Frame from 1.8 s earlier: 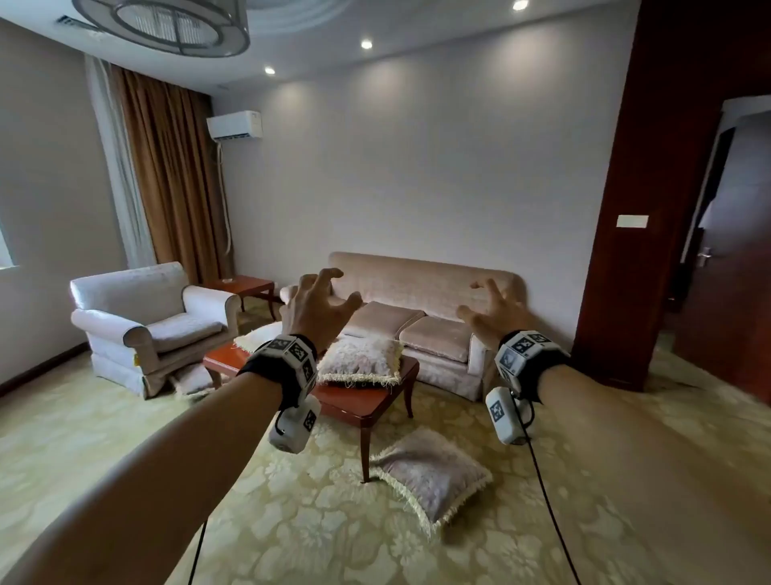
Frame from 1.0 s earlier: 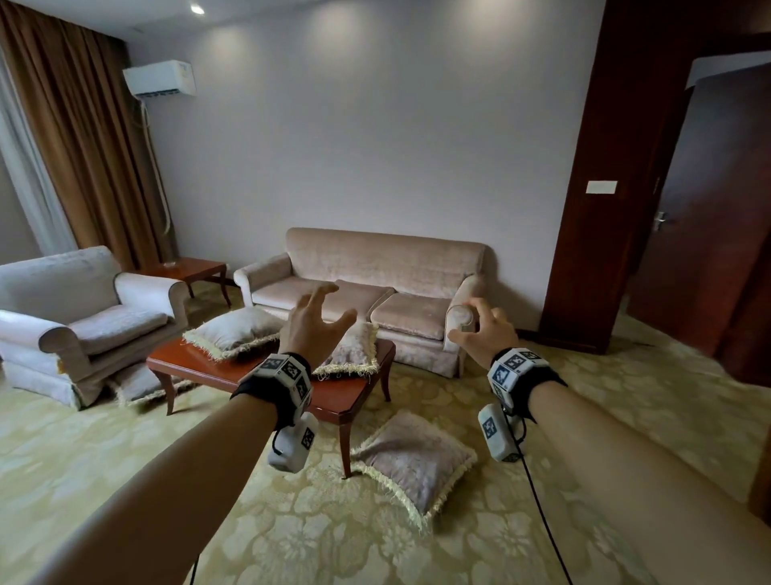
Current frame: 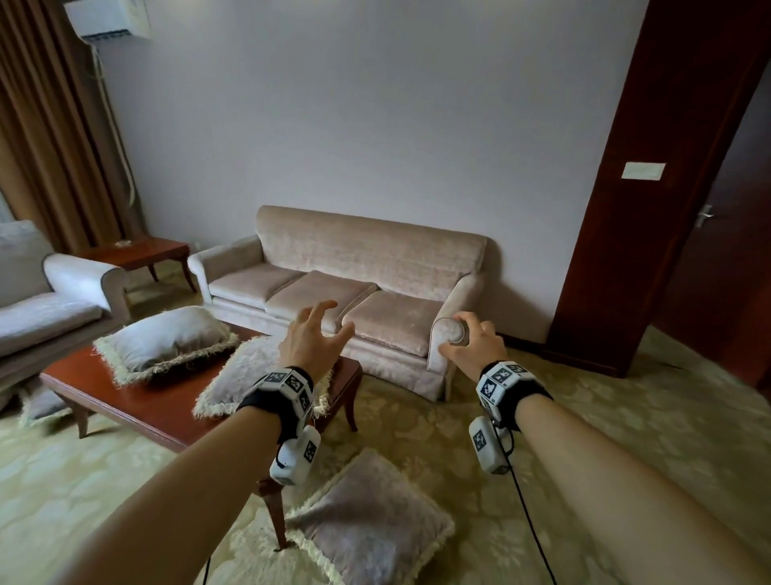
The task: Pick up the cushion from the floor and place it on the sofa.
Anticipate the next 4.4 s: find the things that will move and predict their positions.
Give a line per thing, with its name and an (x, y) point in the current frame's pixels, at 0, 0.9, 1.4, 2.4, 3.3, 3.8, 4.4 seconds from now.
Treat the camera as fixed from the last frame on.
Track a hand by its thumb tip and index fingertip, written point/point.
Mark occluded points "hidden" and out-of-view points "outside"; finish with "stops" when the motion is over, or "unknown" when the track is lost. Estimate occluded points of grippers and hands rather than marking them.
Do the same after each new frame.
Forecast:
left hand: (352, 322)/(338, 304) (362, 279)/(348, 274) (352, 299)/(337, 297) (331, 406)/(318, 413) (343, 493)/(329, 513) (345, 528)/(322, 550) (346, 528)/(312, 554)
right hand: (442, 348)/(453, 320) (402, 284)/(403, 272) (386, 302)/(384, 293) (382, 398)/(384, 392) (395, 464)/(403, 462) (391, 489)/(399, 486) (395, 496)/(406, 490)

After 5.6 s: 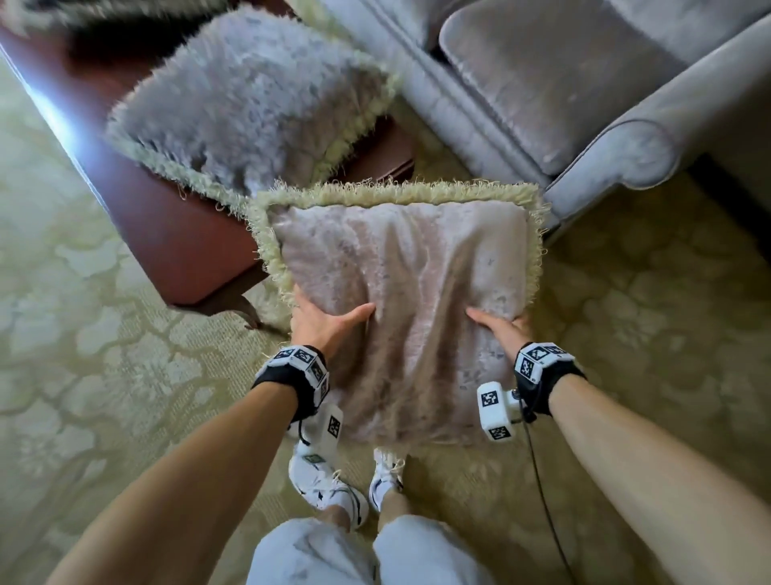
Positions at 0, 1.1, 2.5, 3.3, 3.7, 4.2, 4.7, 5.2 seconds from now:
mauve velvet fringed cushion: (407, 316) outside outside outside outside outside outside outside
left hand: (374, 301)/(301, 282) outside outside outside outside outside outside outside
right hand: (464, 302)/(494, 305) outside outside outside outside outside outside outside

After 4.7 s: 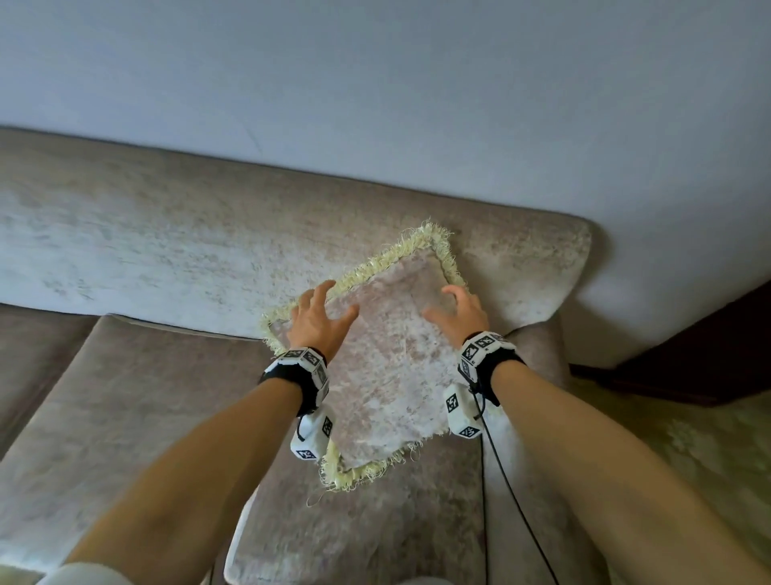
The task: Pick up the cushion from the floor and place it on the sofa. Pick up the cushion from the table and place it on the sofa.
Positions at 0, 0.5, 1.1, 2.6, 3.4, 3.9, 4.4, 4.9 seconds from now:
left hand: (359, 302)/(336, 284) (376, 327)/(347, 307) (306, 394)/(266, 373) unknown
right hand: (427, 314)/(441, 290) (456, 335)/(465, 307) (399, 356)/(405, 328) outside outside outside outside outside

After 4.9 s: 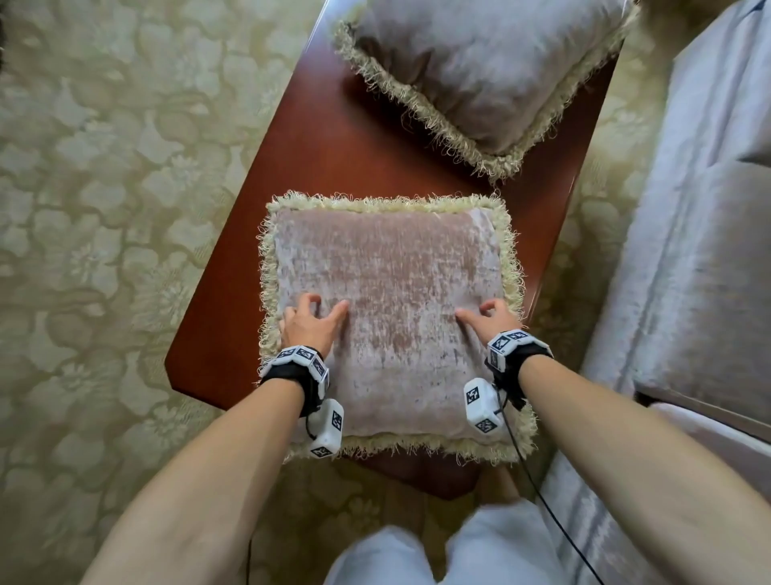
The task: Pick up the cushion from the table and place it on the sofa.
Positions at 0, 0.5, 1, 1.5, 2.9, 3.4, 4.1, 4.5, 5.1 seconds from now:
mauve velvet fringed cushion: (392, 320) (393, 317) (393, 314) (393, 313) (751, 280) outside outside outside outside
left hand: (348, 299)/(322, 300) (346, 306)/(284, 289) (348, 312)/(274, 293) (348, 313)/(274, 298) outside/(611, 177) outside outside outside outside
right hand: (454, 311)/(478, 312) (457, 314)/(518, 312) (458, 317)/(523, 309) (456, 321)/(510, 305) outside outside outside outside outside

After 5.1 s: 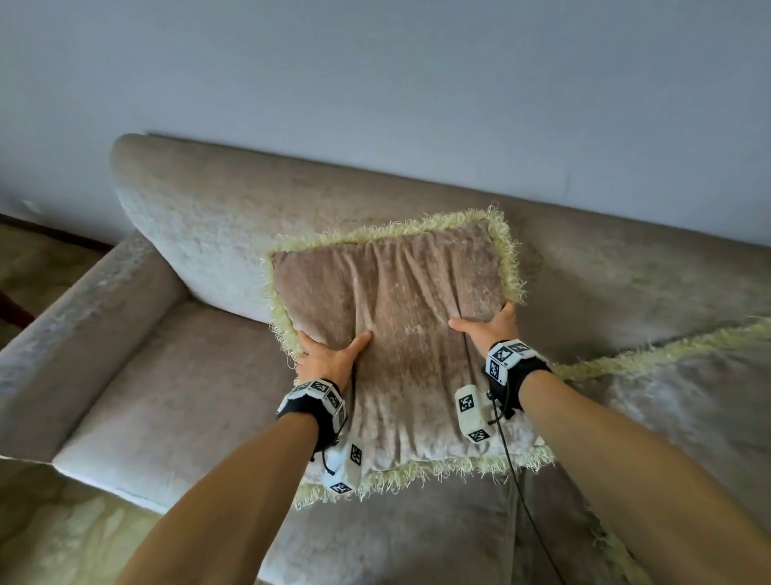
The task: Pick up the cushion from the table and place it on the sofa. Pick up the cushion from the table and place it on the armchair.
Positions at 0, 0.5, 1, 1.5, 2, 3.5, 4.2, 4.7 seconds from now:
mauve velvet fringed cushion: (404, 350) (409, 322) (410, 333) (410, 328) (417, 350) (417, 350) hidden hidden
left hand: (371, 332)/(297, 331) (380, 327)/(329, 343) (380, 342)/(336, 354) (395, 326)/(353, 310) (400, 293)/(369, 268) (126, 398)/(86, 382) outside outside
right hand: (454, 321)/(511, 304) (448, 316)/(509, 314) (446, 342)/(508, 332) (446, 331)/(499, 309) (457, 314)/(483, 281) (237, 370)/(251, 327) outside outside

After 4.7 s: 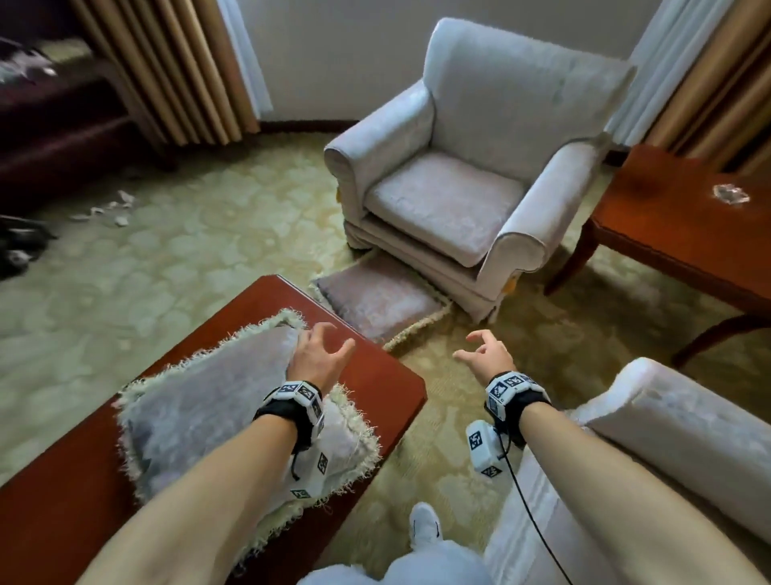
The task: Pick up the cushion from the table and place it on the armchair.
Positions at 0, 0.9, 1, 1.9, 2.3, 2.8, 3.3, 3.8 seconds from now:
gray-mauve velvet fringed cushion: (235, 422) (235, 422) (235, 422) (233, 421) (236, 421) (235, 420) (230, 420) (211, 405)
left hand: (355, 339)/(339, 332) (158, 413)/(145, 416) (154, 414)/(140, 419) (188, 438)/(133, 460) (192, 438)/(135, 462) (187, 439)/(139, 466) (179, 433)/(137, 465) (169, 404)/(124, 441)
right hand: (455, 355)/(464, 343) (266, 380)/(274, 360) (262, 384)/(274, 365) (276, 396)/(315, 368) (274, 400)/(321, 364) (265, 398)/(319, 372) (261, 395)/(310, 371) (231, 378)/(294, 343)

